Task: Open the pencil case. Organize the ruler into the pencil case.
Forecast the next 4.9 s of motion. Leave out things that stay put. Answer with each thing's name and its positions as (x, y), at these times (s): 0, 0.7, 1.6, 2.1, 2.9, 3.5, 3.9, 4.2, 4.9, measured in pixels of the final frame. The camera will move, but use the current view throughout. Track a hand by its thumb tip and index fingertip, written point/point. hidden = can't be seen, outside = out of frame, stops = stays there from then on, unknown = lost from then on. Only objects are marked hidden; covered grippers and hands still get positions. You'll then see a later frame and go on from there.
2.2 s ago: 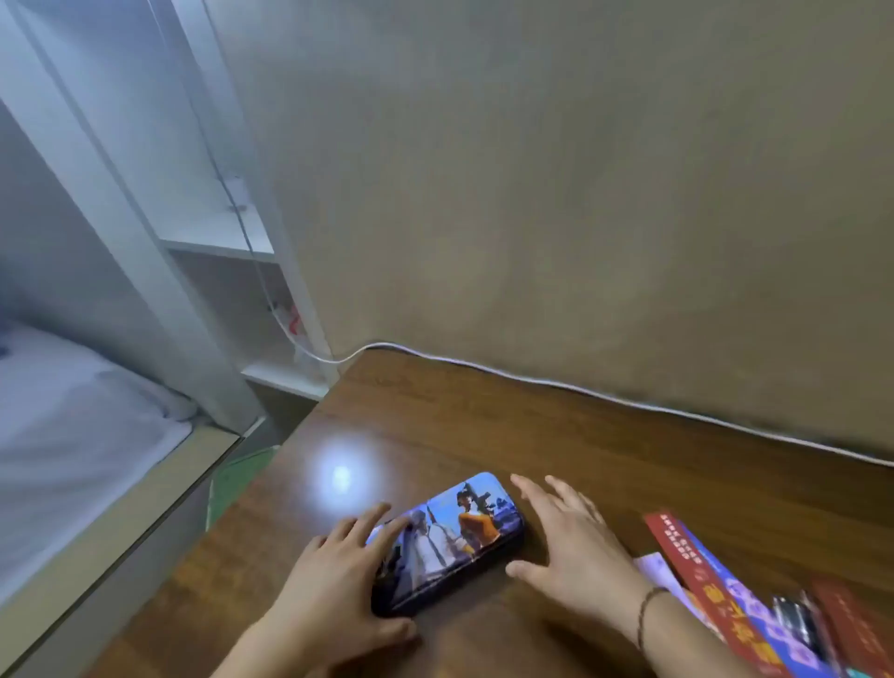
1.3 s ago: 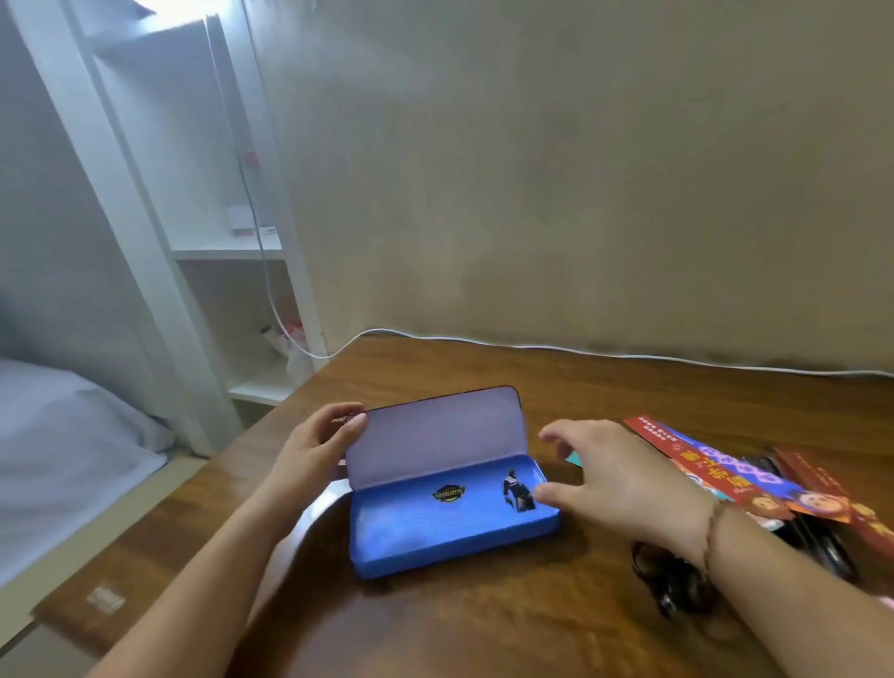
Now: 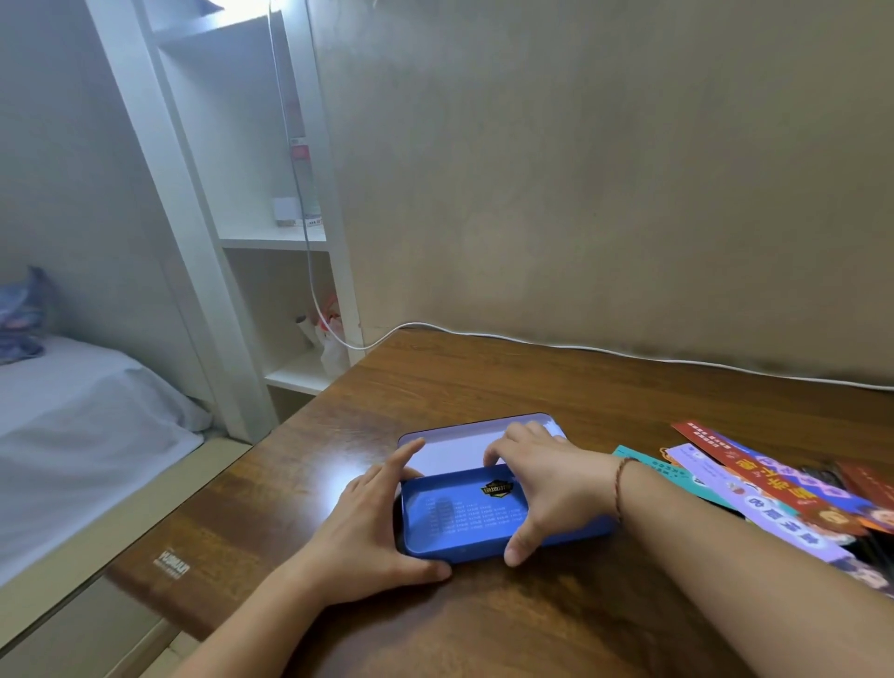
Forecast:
blue hinged tin pencil case: (482, 468) (460, 527) (493, 484) stops
blue inner tray: (500, 509) (517, 470) (628, 603) stops
lilac bookmark ruler: (761, 509) (761, 509) (761, 509) (730, 501) (650, 481) (662, 498) hidden hidden hidden
bright red bookmark ruler: (765, 479) (765, 479) (765, 479) (765, 479) (757, 481) outside (771, 577) (751, 563) (662, 502)
teal bookmark ruler: (673, 478) (673, 478) (673, 478) (673, 478) (673, 478) (673, 478) (673, 478) (673, 478) (876, 503)
left hand: (447, 572)/(424, 435) (449, 566)/(428, 439) (724, 538)/(726, 481) (841, 580)/(842, 515) (726, 489)/(742, 465) (739, 460)/(775, 512) (834, 572)/(869, 567) (824, 548)/(859, 568) (726, 461)/(768, 484)
right hand: (501, 557)/(479, 461) (505, 537)/(504, 415) outside (886, 564)/outside (861, 535)/(825, 499) outside outside outside outside

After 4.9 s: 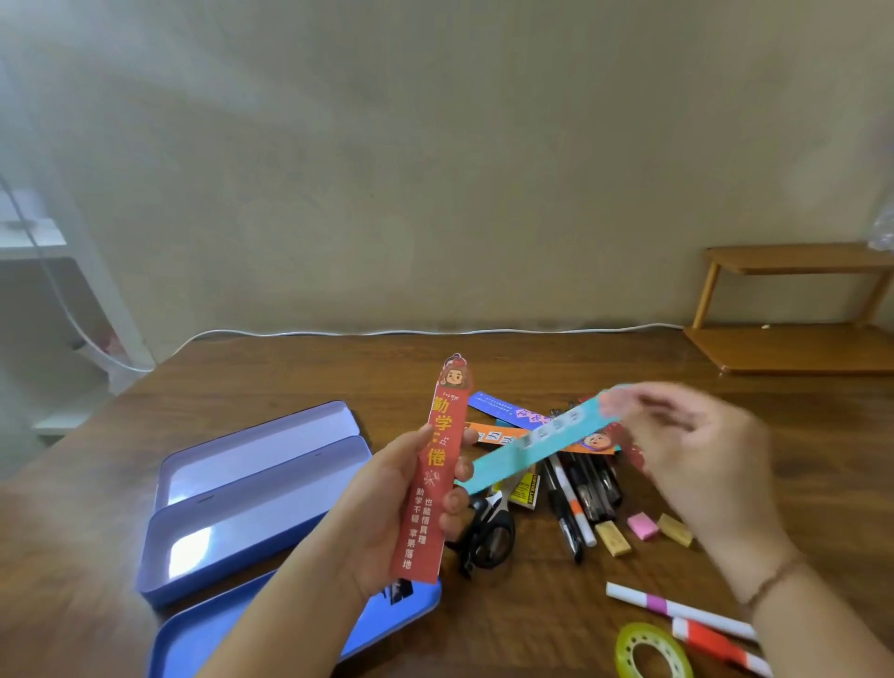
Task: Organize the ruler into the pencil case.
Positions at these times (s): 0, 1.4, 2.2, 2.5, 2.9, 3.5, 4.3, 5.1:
bright red bookmark ruler: (434, 472) (426, 629) (422, 607) (422, 610) hidden hidden hidden hidden
teal bookmark ruler: (545, 439) (468, 501) (450, 492) (451, 496) (409, 652) (423, 610) (414, 567) (442, 551)
blue-violet bookmark ruler: (520, 415) (520, 415) (559, 412) (632, 368) (488, 544) (453, 488) (416, 463) (388, 454)
orange bookmark ruler: (510, 436) (510, 436) (510, 436) (510, 436) (510, 436) (510, 436) (510, 436) (477, 355)
left hand: (448, 427)/(490, 439) (485, 454)/(536, 469) (464, 451)/(504, 464) (465, 449)/(509, 472) (528, 511)/(574, 535) (464, 434)/(511, 483) (417, 418)/(466, 450) (408, 422)/(459, 431)
right hand: (614, 396)/(613, 391) (612, 417)/(613, 392) (627, 410)/(628, 410) (781, 350)/(771, 329) (581, 419)/(568, 405) (566, 432)/(556, 422) (559, 446)/(545, 412) (516, 354)/(526, 362)

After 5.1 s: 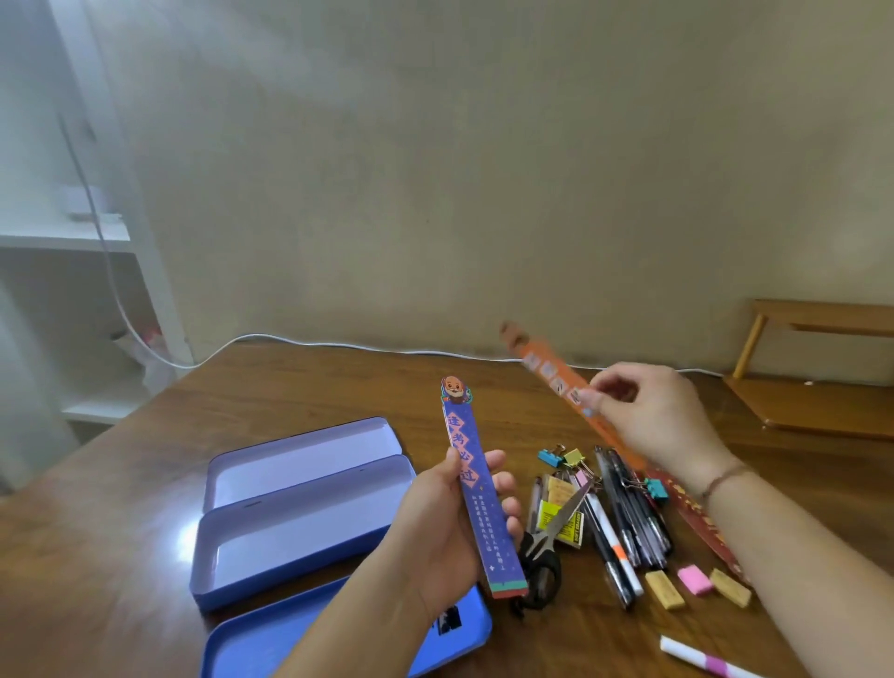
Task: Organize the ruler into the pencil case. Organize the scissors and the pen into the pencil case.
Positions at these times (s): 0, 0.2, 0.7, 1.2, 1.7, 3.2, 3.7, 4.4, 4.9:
teal bookmark ruler: (508, 586) (537, 609) hidden hidden hidden hidden hidden hidden hidden
blue-violet bookmark ruler: (479, 484) (514, 538) hidden hidden hidden hidden hidden hidden hidden
orange bookmark ruler: (576, 394) (529, 489) (495, 485) (517, 464) (531, 462) hidden hidden hidden hidden
dark red bookmark ruler: (694, 520) (694, 520) (694, 520) (696, 509) (753, 383) (605, 509) (371, 507) (276, 517) (298, 510)
left hand: (464, 448)/(513, 462) (491, 451)/(555, 469) (470, 441)/(527, 462) (484, 434)/(546, 443) (508, 455)/(571, 496) (544, 493)/(540, 563) (265, 438)/(282, 460) (254, 539)/(267, 499) (263, 524)/(268, 501)
right hand: (574, 390)/(585, 399) (523, 485)/(540, 465) (492, 644)/(489, 590) (723, 527)/(771, 540) (803, 447)/(808, 439) (637, 503)/(640, 474) (446, 521)/(434, 501) (339, 495)/(341, 485) (506, 506)/(482, 501)

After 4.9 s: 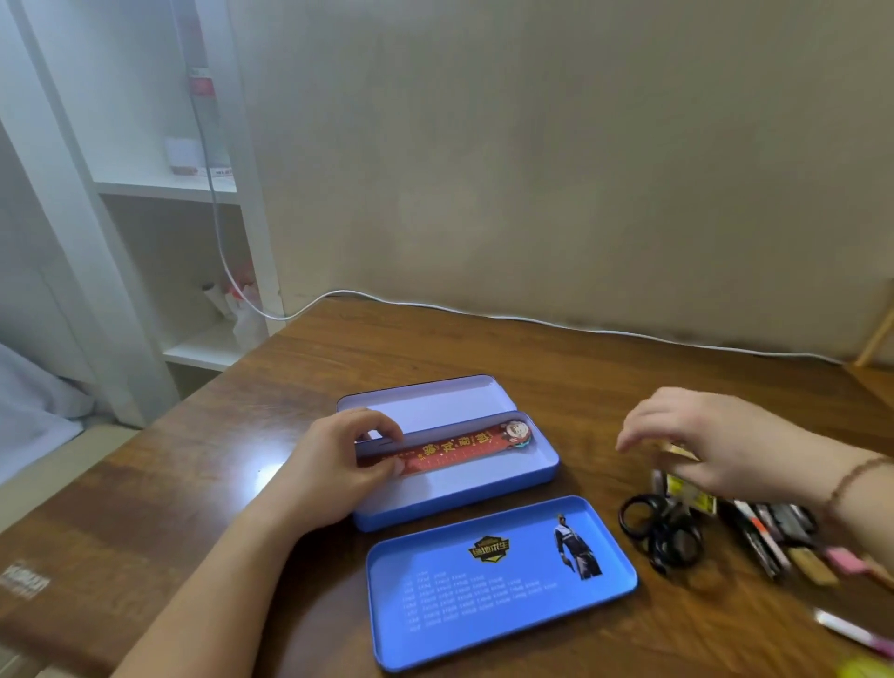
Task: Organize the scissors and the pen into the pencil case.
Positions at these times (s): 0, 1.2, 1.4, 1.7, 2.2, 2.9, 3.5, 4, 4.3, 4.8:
black-handled scissors: (662, 523) (429, 455) (410, 470) (396, 479) (419, 470) (427, 475) (420, 483) stops
white marker with red cap: outside outside outside outside outside outside outside (443, 448) (410, 449) (423, 447)
left hand: (397, 462)/(403, 441) (361, 427)/(392, 425) (370, 435)/(394, 424) (365, 455)/(399, 424) (414, 480)/(418, 461) (404, 499)/(435, 478) (402, 459)/(419, 443) (360, 440)/(389, 433) (370, 449)/(387, 450) (365, 450)/(378, 451)
right hand: (640, 468)/(618, 460) (442, 435)/(399, 417) (431, 450)/(382, 443) (421, 457)/(379, 440) (590, 414)/(570, 396) (836, 598)/(857, 591) outside (451, 427)/(428, 430) (403, 440)/(389, 437) (463, 442)/(459, 435)

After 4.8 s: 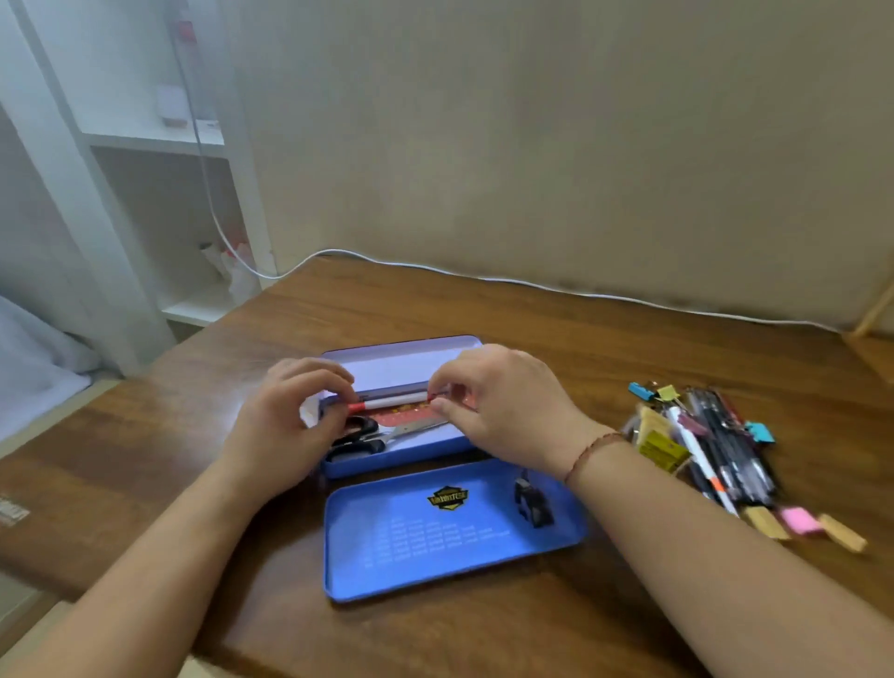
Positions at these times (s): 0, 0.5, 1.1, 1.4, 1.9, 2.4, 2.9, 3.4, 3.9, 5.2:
white marker with purple band: hidden outside (579, 429) (435, 397) (424, 397) (438, 400) (447, 394) stops
white marker with orange band: (701, 460) (701, 460) (701, 460) (701, 460) (701, 460) (701, 460) (721, 465) (772, 441) (471, 399) (448, 402)
turquoise binder clip: (641, 391) (641, 391) (641, 391) (641, 391) (641, 391) (641, 391) (641, 391) (641, 391) (641, 391) (618, 342)
left hand: (338, 403)/(350, 404) (709, 571)/(723, 544) (552, 434)/(546, 428) (401, 395)/(408, 389) (402, 406)/(412, 400) (429, 410)/(428, 409) (674, 488)/(686, 466) (719, 441)/(721, 426) (412, 385)/(422, 381) (440, 453)/(457, 401)
right hand: (430, 397)/(428, 391) outside (598, 427)/(593, 424) (446, 385)/(444, 381) (570, 409)/(562, 406) (790, 458)/(793, 462) (706, 492)/(739, 505) (874, 454)/(828, 438) (506, 385)/(507, 382) (600, 359)/(599, 338)

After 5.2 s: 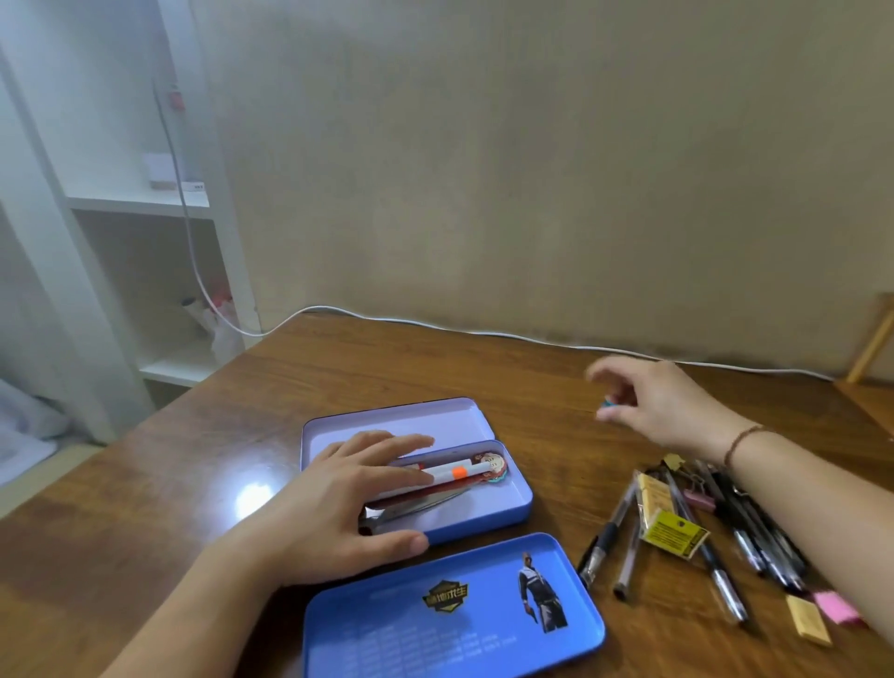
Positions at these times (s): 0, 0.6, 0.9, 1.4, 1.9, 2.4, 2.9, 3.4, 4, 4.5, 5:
turquoise binder clip: (610, 403) (483, 456) (486, 457) stops
yellow binder clip: (673, 461) (673, 461) (673, 461) (673, 461) (673, 461) (696, 438) (502, 503) (506, 502) stops
left hand: (428, 542)/(445, 476) (426, 531)/(436, 478) (426, 534)/(436, 477) (425, 535)/(434, 480) (425, 538)/(435, 521) (425, 538)/(439, 518) (425, 538)/(440, 508) (424, 541)/(440, 508) (417, 552)/(436, 503) stops
right hand: (594, 421)/(591, 399) (481, 446)/(477, 441) (468, 453)/(464, 434) (524, 400)/(517, 398) (681, 461)/(653, 441) (702, 435)/(675, 418) (513, 495)/(482, 498) (507, 493)/(483, 497) (530, 476)/(528, 466) (725, 496)/(700, 464) (673, 437)/(669, 432)

